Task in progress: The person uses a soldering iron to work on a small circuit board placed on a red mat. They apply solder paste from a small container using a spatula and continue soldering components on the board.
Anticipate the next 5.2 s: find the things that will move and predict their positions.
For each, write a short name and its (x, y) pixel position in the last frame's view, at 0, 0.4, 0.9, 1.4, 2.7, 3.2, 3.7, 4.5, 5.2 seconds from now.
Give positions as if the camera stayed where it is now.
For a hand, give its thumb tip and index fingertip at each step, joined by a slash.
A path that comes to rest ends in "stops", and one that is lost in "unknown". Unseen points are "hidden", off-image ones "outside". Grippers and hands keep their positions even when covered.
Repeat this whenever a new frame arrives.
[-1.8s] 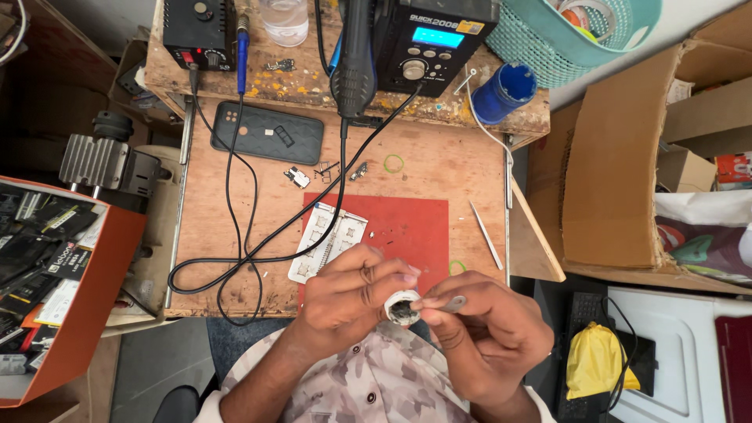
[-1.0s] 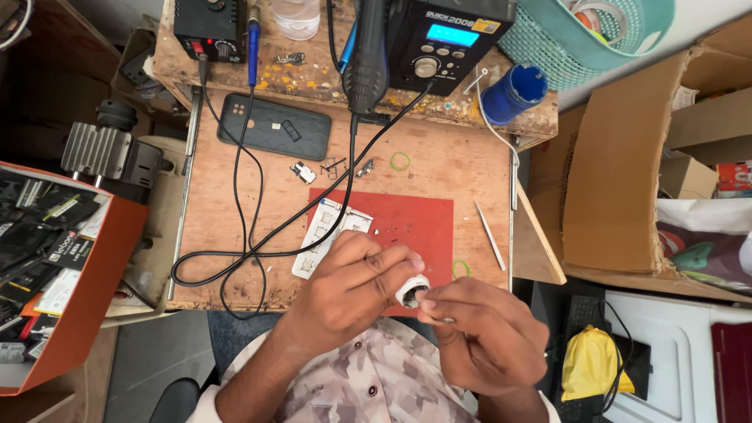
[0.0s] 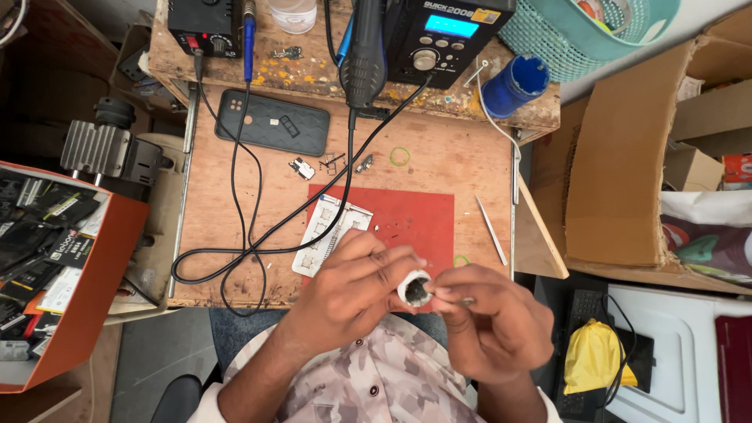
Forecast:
small white solder paste jar: (416, 289) (419, 303) (419, 305) (418, 298) (421, 166) hidden hidden hidden hidden
flat metal spatula: (458, 298) (455, 290) (459, 298) (470, 293) (447, 241) (438, 235) (435, 237) (404, 239) (402, 238)
left hand: (399, 302)/(417, 257) (397, 302)/(423, 271) (403, 308)/(423, 273) (403, 303)/(422, 268) (431, 188)/(415, 143) outside outside (360, 289)/(344, 278) (337, 404)/(378, 404)
right hand: (438, 286)/(461, 298) (439, 285)/(457, 288) (440, 296)/(462, 298) (452, 292)/(467, 291) (457, 240)/(464, 243) (447, 235)/(458, 238) (426, 242)/(442, 243) (411, 251)/(415, 259) (401, 246)/(407, 259)

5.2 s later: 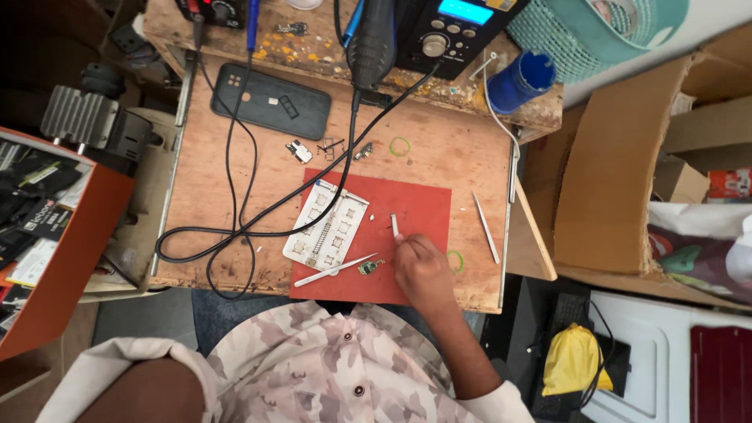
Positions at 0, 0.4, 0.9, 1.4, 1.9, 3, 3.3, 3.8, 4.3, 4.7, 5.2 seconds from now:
flat metal spatula: (397, 233) (399, 230) (411, 234) (401, 223) (404, 224) (411, 223) (418, 222) (414, 226) (410, 220) (421, 225) (416, 219)
metal tweezers: (333, 270) (333, 270) (333, 270) (341, 265) (342, 264) (346, 265) (348, 265) (351, 267) stops
left hand: (332, 397)/(375, 399) (303, 408)/(352, 411) (300, 363)/(337, 362) (340, 275)/(331, 256) (337, 275)/(332, 264) stops
right hand: (396, 241)/(402, 254) (409, 247)/(408, 242) (413, 236)/(427, 248) (412, 235)/(406, 228) (410, 246)/(409, 229) (416, 219)/(415, 219) (424, 218)/(420, 221) (419, 226)/(422, 237) (413, 223)/(424, 241) (429, 226)/(442, 236) (421, 221)/(432, 238)

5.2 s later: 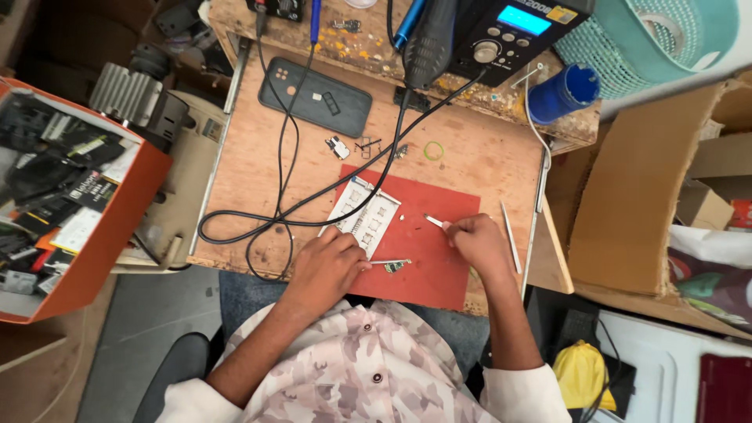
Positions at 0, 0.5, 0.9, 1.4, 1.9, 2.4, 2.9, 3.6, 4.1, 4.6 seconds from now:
flat metal spatula: (441, 223) (440, 223) (438, 224) (430, 221) (431, 222) (436, 226) (442, 227) (444, 222) (470, 221) (476, 226)
metal tweezers: (378, 262) (378, 262) (377, 262) (378, 261) (379, 263) (379, 263) (379, 263) (377, 259) (374, 267) (380, 285)
left hand: (368, 268)/(360, 263) (368, 266)/(359, 263) (367, 266)/(358, 262) (367, 266)/(359, 261) (369, 267)/(360, 263) (368, 268)/(360, 262) (369, 265)/(361, 259) (369, 263)/(361, 258) (367, 272)/(359, 263) (382, 289)/(377, 284)
right hand: (446, 226)/(455, 243) (446, 219)/(455, 242) (444, 221)/(455, 245) (435, 220)/(444, 243) (437, 229)/(439, 227) (442, 227)/(443, 235) (448, 226)/(449, 246) (448, 240)/(453, 236) (471, 225)/(486, 212) (383, 298)/(388, 278)

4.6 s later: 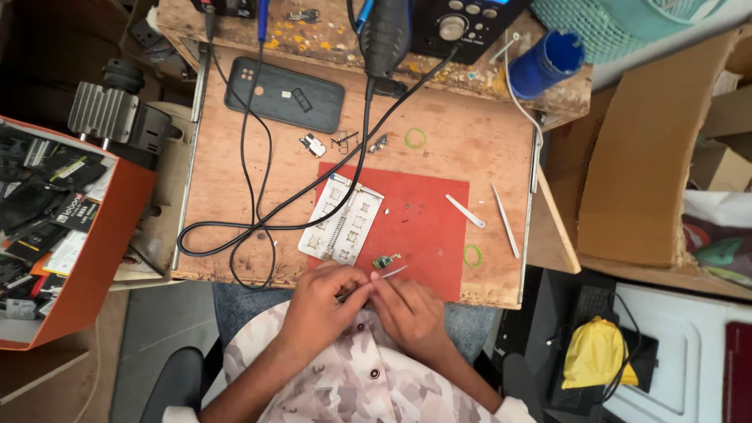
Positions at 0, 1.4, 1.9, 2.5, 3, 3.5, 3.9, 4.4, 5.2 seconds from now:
metal tweezers: (370, 282) (370, 240) (374, 255) (371, 232) (351, 221) (358, 201) (357, 201) (359, 205) (366, 210)
left hand: (371, 286)/(367, 282) (382, 239)/(382, 233) (377, 244)/(376, 230) (372, 243)/(370, 234) (371, 221)/(363, 223) (370, 204)/(358, 202) (366, 204)/(355, 203) (369, 206)/(361, 204) (379, 209)/(373, 203)
right hand: (377, 295)/(377, 275) (399, 256)/(393, 243) (379, 258)/(381, 242) (371, 256)/(375, 246) (409, 234)/(411, 224) (457, 233)/(460, 228) stops

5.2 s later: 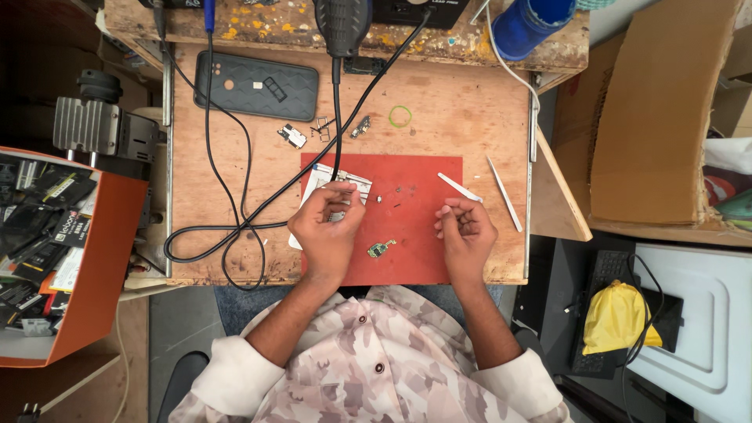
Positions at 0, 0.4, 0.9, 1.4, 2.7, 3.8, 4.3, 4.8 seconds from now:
flat metal spatula: (459, 187) (459, 187) (459, 187) (459, 187) (459, 187) (459, 187) (485, 192) (576, 101)
metal tweezers: (342, 196) (349, 194) (340, 216) (320, 219) (341, 226) (340, 232) (339, 234) (337, 238)
blue-handled soldering iron: (209, 14) (209, 14) (209, 14) (209, 14) (449, 228) (448, 220) stops
tiny silver component: (378, 199) (379, 199) (368, 213) hidden (370, 215) stops
left hand: (356, 194)/(349, 188) (362, 195)/(358, 190) (348, 212)/(347, 207) (337, 215)/(338, 206) (351, 216)/(348, 213) (354, 219)/(352, 216) stops
right hand: (446, 208)/(447, 203) (445, 207)/(446, 202) (445, 208)/(446, 203) (309, 144)/(300, 112) (461, 236)/(461, 231) (490, 224)/(485, 205) (488, 200)/(493, 199) (558, 138)/(553, 114)

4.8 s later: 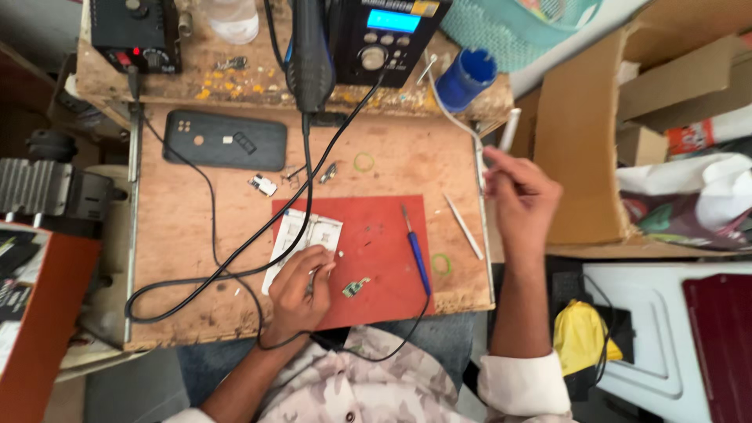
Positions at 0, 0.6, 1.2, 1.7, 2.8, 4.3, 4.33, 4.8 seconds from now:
flat metal spatula: (506, 139) (518, 69) (511, 76) (511, 79) (357, 262) (364, 264) (365, 264) (371, 264)
metal tweezers: (314, 275) (311, 275) (313, 276) (314, 275) (311, 274) (303, 249) (300, 247) (310, 252)
left hand: (325, 259)/(324, 256) (327, 257)/(324, 254) (327, 257)/(325, 256) (327, 257)/(326, 256) (324, 258)/(321, 257) (311, 249)/(309, 246) (310, 249)/(308, 246) (316, 254)/(314, 248)
right hand: (497, 169)/(491, 150) (544, 57)/(529, 62) (527, 71)/(521, 77) (533, 70)/(525, 77) (367, 273)/(367, 272) (381, 273)/(381, 268) stops

